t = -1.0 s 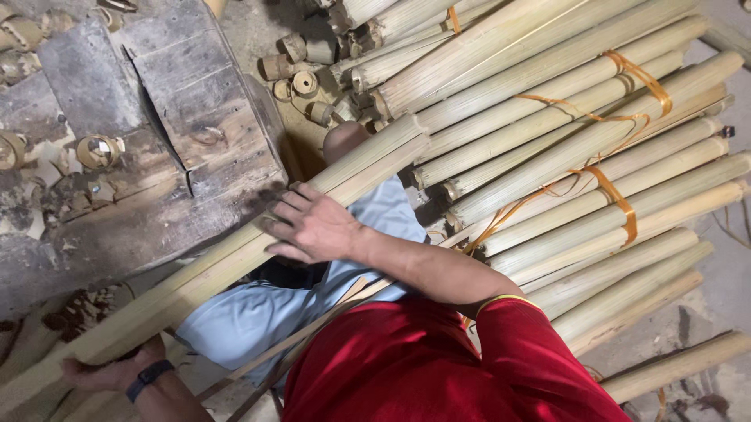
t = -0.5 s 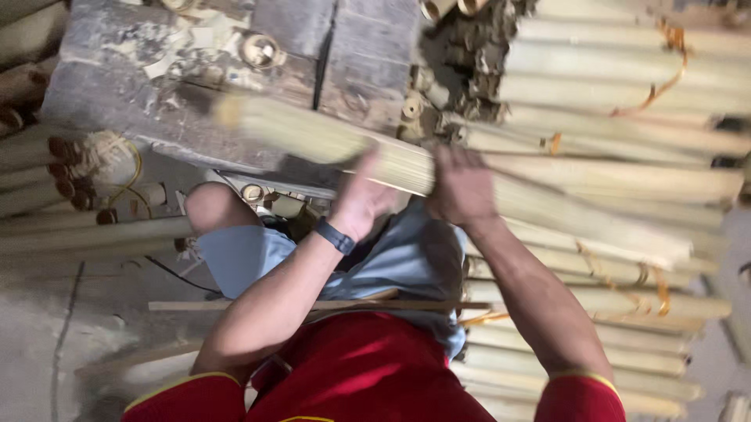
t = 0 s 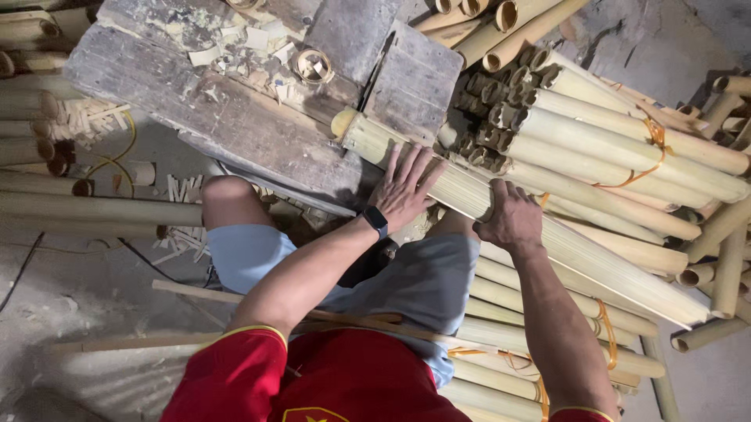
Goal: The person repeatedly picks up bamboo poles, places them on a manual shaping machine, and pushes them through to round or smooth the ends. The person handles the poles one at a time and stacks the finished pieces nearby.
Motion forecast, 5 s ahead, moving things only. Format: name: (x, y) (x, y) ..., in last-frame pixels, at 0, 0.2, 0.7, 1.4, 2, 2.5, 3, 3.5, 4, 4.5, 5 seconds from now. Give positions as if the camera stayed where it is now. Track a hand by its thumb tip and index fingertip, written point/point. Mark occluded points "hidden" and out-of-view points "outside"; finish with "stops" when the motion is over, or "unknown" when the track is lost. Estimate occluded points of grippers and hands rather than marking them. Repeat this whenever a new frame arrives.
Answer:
long pale split bamboo pole: (516, 220) (516, 204) (513, 191) (527, 193) (535, 184) (541, 186) (539, 180) (530, 183) (523, 220) (498, 263) (424, 221)
small pale bamboo offcut: hidden hidden hidden hidden hidden hidden hidden (349, 108) (349, 108) (293, 152) hidden
left hand: (438, 199)/(455, 151) (441, 186)/(451, 134) (433, 156)/(450, 121) (440, 161)/(464, 122) (437, 149)/(454, 114) (442, 141)/(453, 112) (440, 151)/(466, 112) (434, 164)/(449, 114) (439, 185)/(442, 131) (314, 142)/(327, 130) (345, 171)/(311, 139)
right hand: (482, 222)/(495, 186) (481, 215)/(494, 171) (483, 213)/(497, 164) (525, 217)/(549, 180) (531, 207)/(550, 168) (526, 210)/(547, 174) (537, 208)/(544, 170) (519, 211)/(534, 177) (531, 244)/(533, 220) (504, 287)/(500, 269) (444, 259)/(462, 224)

